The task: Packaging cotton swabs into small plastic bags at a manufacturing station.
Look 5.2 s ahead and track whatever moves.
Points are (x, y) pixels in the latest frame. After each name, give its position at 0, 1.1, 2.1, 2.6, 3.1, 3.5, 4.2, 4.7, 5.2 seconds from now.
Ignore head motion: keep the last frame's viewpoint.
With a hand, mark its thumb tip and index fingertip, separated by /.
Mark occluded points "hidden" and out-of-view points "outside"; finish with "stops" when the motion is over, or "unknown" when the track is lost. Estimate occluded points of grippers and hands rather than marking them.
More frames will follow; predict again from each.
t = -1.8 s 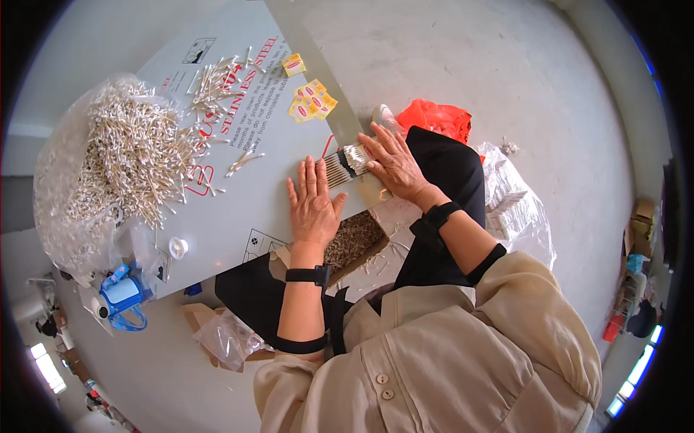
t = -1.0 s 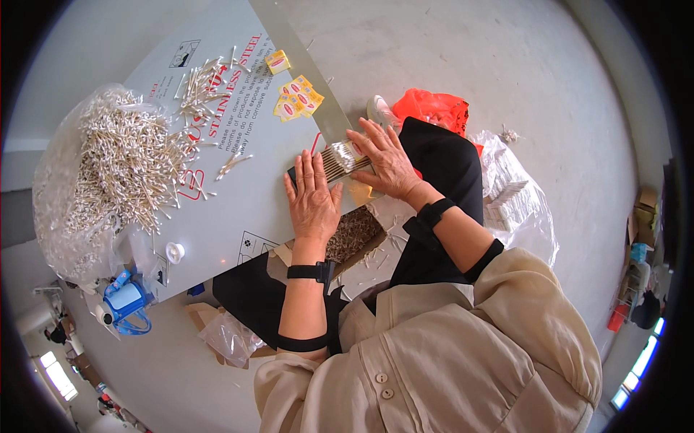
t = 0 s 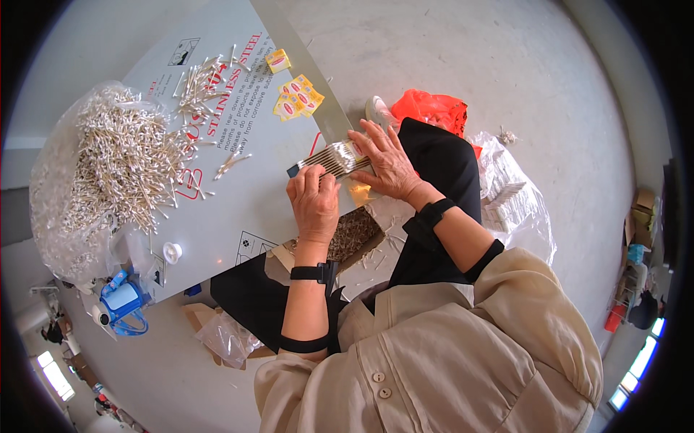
left hand: (336, 188)/(332, 178) (335, 182)/(330, 177) (342, 170)/(320, 144) (326, 159)/(314, 139) (325, 159)/(316, 140) (341, 170)/(314, 134) (339, 179)/(313, 138) (317, 160)/(296, 142) (315, 160)/(298, 143)

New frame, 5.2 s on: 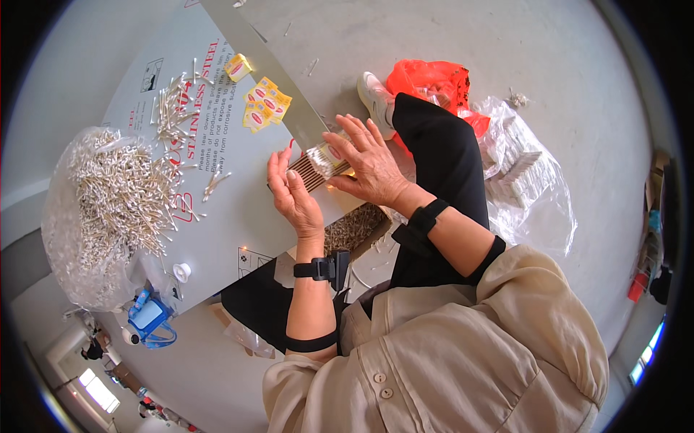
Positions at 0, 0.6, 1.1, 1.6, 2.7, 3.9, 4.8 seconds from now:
bundle of wooden cotton swabs: (307, 170) (306, 170) (308, 170) (310, 170) (311, 169) (323, 162) (330, 156)
left hand: (292, 170)/(274, 152) (285, 171)/(274, 153) (282, 170)/(273, 152) (286, 167)/(276, 151) (306, 197)/(301, 196) (288, 168)/(277, 149) (302, 170)/(286, 148)
right hand: (331, 183)/(327, 134) (332, 183)/(326, 135) (336, 180)/(326, 134) (339, 177)/(326, 135) (354, 172)/(331, 136) (351, 132)/(340, 119) (343, 146)/(354, 124)

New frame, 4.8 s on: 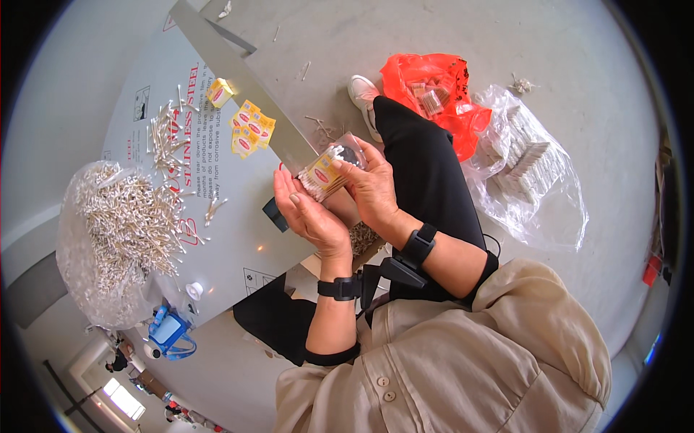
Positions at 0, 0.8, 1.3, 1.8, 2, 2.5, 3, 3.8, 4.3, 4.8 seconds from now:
bundle of wooden cotton swabs: (321, 175) (333, 165) (336, 162) (337, 162) (338, 162) (337, 160) (342, 157) (352, 150) (355, 186) (313, 213)
small clear bag with yellow label: (327, 170) (335, 164) (336, 162) (337, 161) (338, 160) (337, 159) (342, 157) (350, 151) (353, 185) (314, 213)
left hand: (291, 197)/(276, 172) (276, 193)/(283, 164) (286, 202)/(295, 182) (268, 187)/(290, 170) (272, 188)/(289, 174) (271, 186)/(294, 172) (275, 175)/(293, 163) (308, 161)/(304, 153) (340, 202)/(338, 181) (298, 226)/(293, 230)
right hand: (333, 163)/(344, 137) (319, 174)/(332, 145) (331, 158)/(332, 139) (325, 168)/(326, 144) (325, 169)/(327, 144) (325, 169)/(325, 147) (334, 153)/(334, 138) (349, 138)/(342, 134) (345, 157)/(338, 162) (331, 205)/(327, 196)

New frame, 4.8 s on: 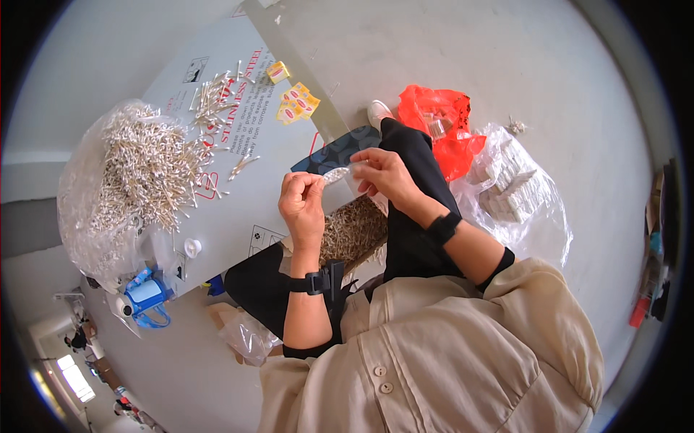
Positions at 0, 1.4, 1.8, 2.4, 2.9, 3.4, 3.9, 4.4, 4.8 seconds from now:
bundle of wooden cotton swabs: (336, 176) (324, 178) (324, 189) (321, 185) (316, 188) (310, 190) (311, 194) (310, 196) (319, 196)
small clear bag with yellow label: (337, 176) (324, 181) (324, 189) (321, 185) (321, 183) (310, 190) (311, 194) (310, 196) (319, 196)
left hand: (323, 181)/(319, 182) (325, 209)/(329, 185) (321, 199)/(318, 181) (325, 179)/(322, 177) (324, 176)/(321, 178) (311, 198)/(302, 187) (311, 199)/(304, 200) (307, 201)/(304, 196) (325, 202)/(314, 186)
right hand: (352, 175)/(348, 170) (346, 201)/(346, 192) (334, 183)/(337, 180) (332, 183)/(330, 180) (330, 188)/(324, 176) (325, 189)/(325, 185) (327, 194)/(326, 187) (324, 196)/(326, 191) (327, 195)/(331, 190)

